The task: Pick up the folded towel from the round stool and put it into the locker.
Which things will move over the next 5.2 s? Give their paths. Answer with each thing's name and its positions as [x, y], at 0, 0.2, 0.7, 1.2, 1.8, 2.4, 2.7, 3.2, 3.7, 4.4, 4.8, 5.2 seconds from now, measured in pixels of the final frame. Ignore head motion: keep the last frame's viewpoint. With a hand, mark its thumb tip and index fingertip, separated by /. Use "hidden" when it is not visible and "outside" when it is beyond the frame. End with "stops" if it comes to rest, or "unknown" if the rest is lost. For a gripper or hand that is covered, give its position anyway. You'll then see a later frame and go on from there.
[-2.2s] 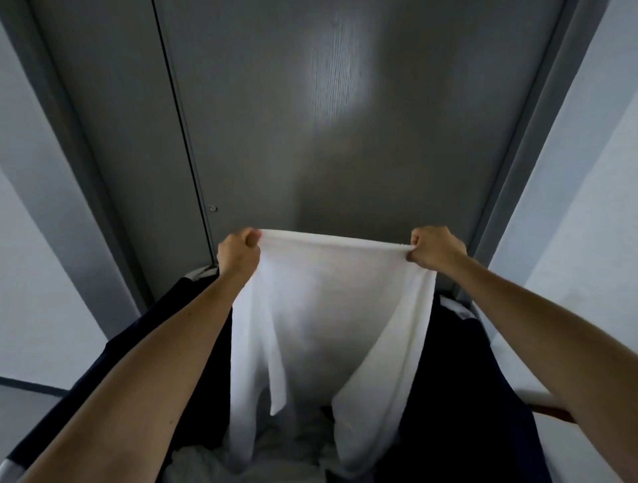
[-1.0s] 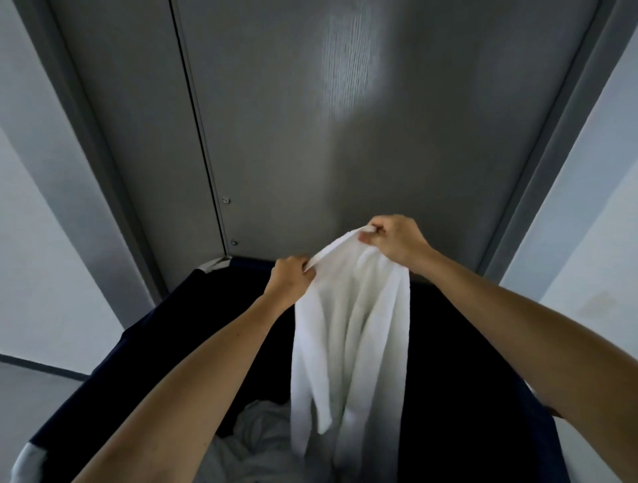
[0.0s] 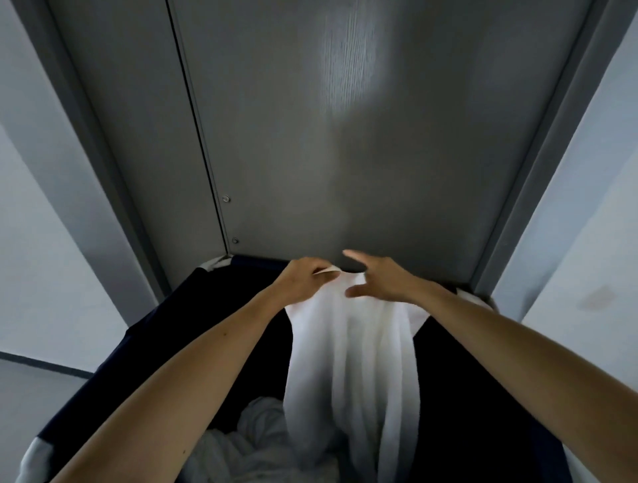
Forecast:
white towel: [352, 364] [358, 368] [345, 373] [343, 349] [348, 353] [332, 354] [331, 369] [339, 375] [324, 350] [339, 373] [340, 393] [347, 393]
left hand: [336, 271]/[326, 286] [345, 285]/[331, 287] [365, 284]/[358, 269] [338, 227]/[342, 230] [336, 249]/[337, 256] [324, 252]/[322, 241] [337, 256]/[347, 262] [349, 278]/[344, 258] [301, 232]/[303, 239] [335, 271]/[342, 273] [339, 268]/[331, 276] [342, 289]/[346, 289]
right hand: [345, 290]/[344, 265] [361, 274]/[372, 284] [352, 251]/[364, 260] [348, 272]/[358, 276] [338, 251]/[352, 253] [347, 257]/[365, 263] [331, 258]/[347, 258] [356, 262]/[363, 272] [352, 284]/[365, 294] [362, 297]/[376, 305] [350, 283]/[349, 294] [359, 294]/[353, 299]

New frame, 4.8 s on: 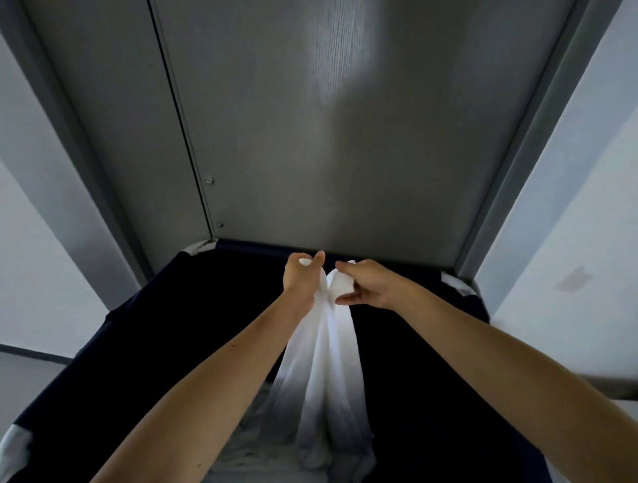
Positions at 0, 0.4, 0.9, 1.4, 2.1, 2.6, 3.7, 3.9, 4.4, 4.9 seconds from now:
white towel: [322, 373] [328, 373] [331, 389] [321, 358] [327, 308] [329, 317] [327, 327] [324, 315] [316, 324] [320, 306]
left hand: [322, 250]/[314, 258] [324, 271]/[329, 271] [325, 303]/[329, 296] [321, 248]/[327, 245] [289, 164]/[295, 160] [241, 181]/[248, 173] [325, 225]/[331, 220] [315, 204]/[320, 201] [304, 226]/[306, 218] [309, 197]/[309, 193]
right hand: [333, 265]/[332, 276] [342, 276]/[335, 281] [334, 296]/[326, 308] [328, 258]/[336, 270] [337, 226]/[357, 230] [360, 247]/[371, 255] [346, 254]/[354, 258] [347, 285]/[354, 289] [340, 274]/[342, 263] [337, 257]/[337, 237]

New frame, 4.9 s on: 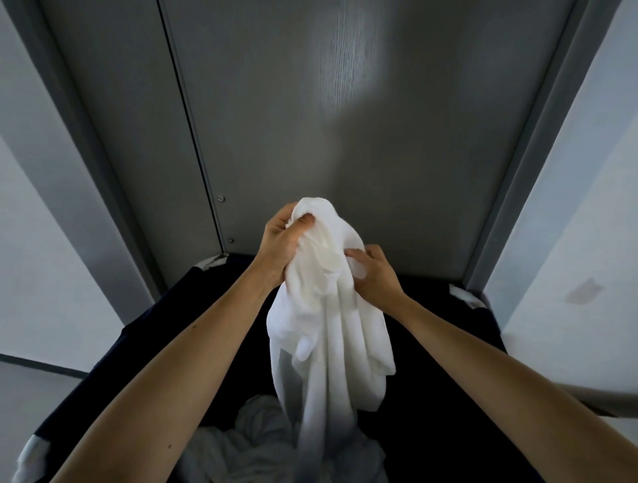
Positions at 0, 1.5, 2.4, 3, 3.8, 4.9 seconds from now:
white towel: [327, 319] [339, 363] [321, 356] [322, 362] [320, 364] [314, 375]
left hand: [316, 214]/[315, 211] [354, 304]/[345, 279] [305, 278]/[310, 284] [301, 283]/[302, 293] [301, 286]/[302, 297] [297, 300]/[297, 310]
right hand: [343, 271]/[344, 251] [350, 282]/[355, 293] [390, 301]/[375, 303] [382, 312]/[398, 317] [390, 300]/[381, 299] [376, 338]/[390, 330]

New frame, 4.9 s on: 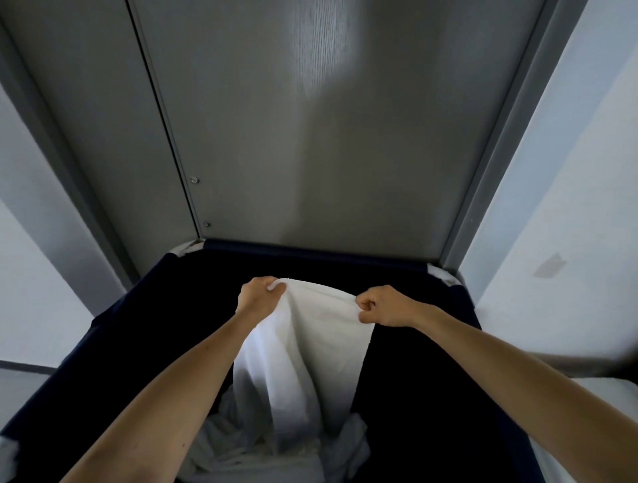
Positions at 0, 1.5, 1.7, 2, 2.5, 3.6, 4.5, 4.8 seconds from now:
white towel: [301, 357] [323, 393] [324, 395] [324, 399] [325, 408] [319, 399] [315, 339] [312, 335]
left hand: [281, 284]/[281, 294] [314, 334]/[313, 330] [312, 336]/[313, 331] [310, 339]/[314, 334] [308, 347]/[314, 343] [311, 327]/[314, 318] [292, 226]/[303, 219] [285, 222]/[296, 216]
right hand: [361, 317]/[375, 309] [318, 346]/[318, 332] [321, 338]/[317, 332] [327, 371]/[316, 349] [333, 383]/[321, 367] [312, 331]/[315, 315] [352, 295]/[341, 274] [357, 316]/[353, 294]

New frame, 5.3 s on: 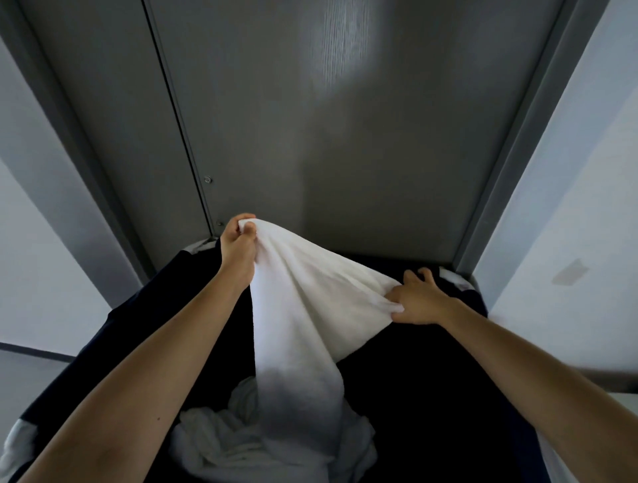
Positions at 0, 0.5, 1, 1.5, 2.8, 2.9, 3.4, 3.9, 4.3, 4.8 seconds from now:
white towel: [304, 324] [307, 338] [312, 337] [308, 338] [317, 317] [319, 312] [318, 288] [318, 291] [310, 298] [338, 215]
left hand: [249, 228]/[256, 220] [240, 254]/[246, 248] [248, 256]/[255, 250] [231, 267]/[237, 261] [223, 219]/[232, 213] [226, 214]/[233, 207] [220, 190]/[229, 179] [218, 181]/[228, 175] [212, 176]/[221, 170] [237, 56]/[242, 50]
right hand: [392, 315]/[390, 312] [398, 352]/[403, 347] [396, 318]/[402, 313] [398, 324]/[404, 323] [409, 230]/[411, 229] [406, 219]/[413, 216] [411, 204]/[419, 200] [417, 202]/[416, 197] [416, 189]/[418, 188] [487, 90]/[506, 84]

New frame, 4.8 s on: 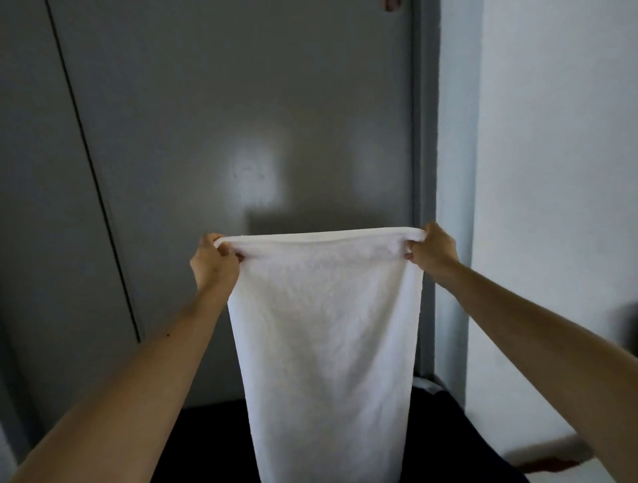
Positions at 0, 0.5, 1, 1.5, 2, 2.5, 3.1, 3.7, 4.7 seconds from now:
white towel: [327, 359] [574, 349] outside outside outside outside outside outside outside
left hand: [220, 246]/[222, 240] [411, 162]/[414, 152] outside outside [618, 191]/[619, 184] [557, 205]/[565, 200] [534, 192]/[537, 187] [612, 237]/[602, 229] outside
right hand: [407, 243]/[417, 238] outside outside outside outside outside outside outside outside

